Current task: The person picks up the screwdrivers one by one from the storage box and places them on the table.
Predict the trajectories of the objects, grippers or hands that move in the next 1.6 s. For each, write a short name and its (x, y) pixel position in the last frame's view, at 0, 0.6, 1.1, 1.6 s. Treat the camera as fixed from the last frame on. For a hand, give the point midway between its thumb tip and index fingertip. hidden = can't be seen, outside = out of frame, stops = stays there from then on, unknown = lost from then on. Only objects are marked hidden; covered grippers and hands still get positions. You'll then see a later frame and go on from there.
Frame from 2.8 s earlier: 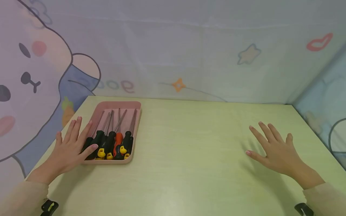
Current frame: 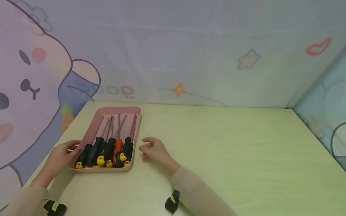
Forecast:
right hand: (141, 142) (132, 144) stops

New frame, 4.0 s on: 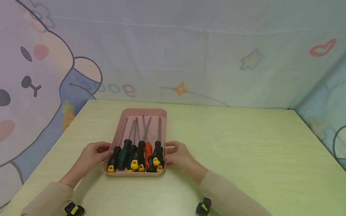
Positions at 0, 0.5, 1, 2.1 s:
pink tray of screwdrivers: (139, 142) (149, 142) (159, 142) (181, 141)
black screwdriver with yellow cap: (135, 152) (150, 150) (160, 150) (183, 149)
dark green screwdriver: (126, 147) (136, 147) (146, 147) (168, 146)
left hand: (116, 146) (125, 147) (134, 147) (156, 145)
right hand: (163, 148) (173, 150) (182, 150) (203, 148)

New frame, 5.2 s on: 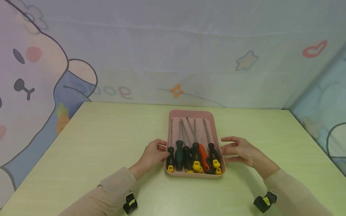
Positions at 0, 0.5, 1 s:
right hand: (217, 143) (216, 136) (207, 134)

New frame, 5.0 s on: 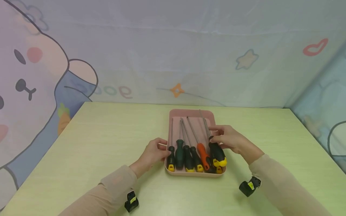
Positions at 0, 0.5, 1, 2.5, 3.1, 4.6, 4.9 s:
black screwdriver with yellow cap: (215, 146) (225, 146) (231, 147) (237, 153) stops
right hand: (206, 132) (216, 133) (221, 134) (228, 141) (229, 141) (227, 132) (223, 128)

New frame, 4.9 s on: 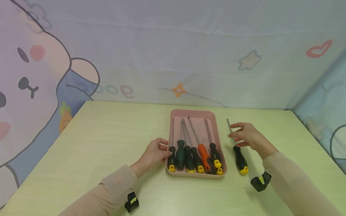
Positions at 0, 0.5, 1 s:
right hand: (225, 129) (215, 127) (204, 125)

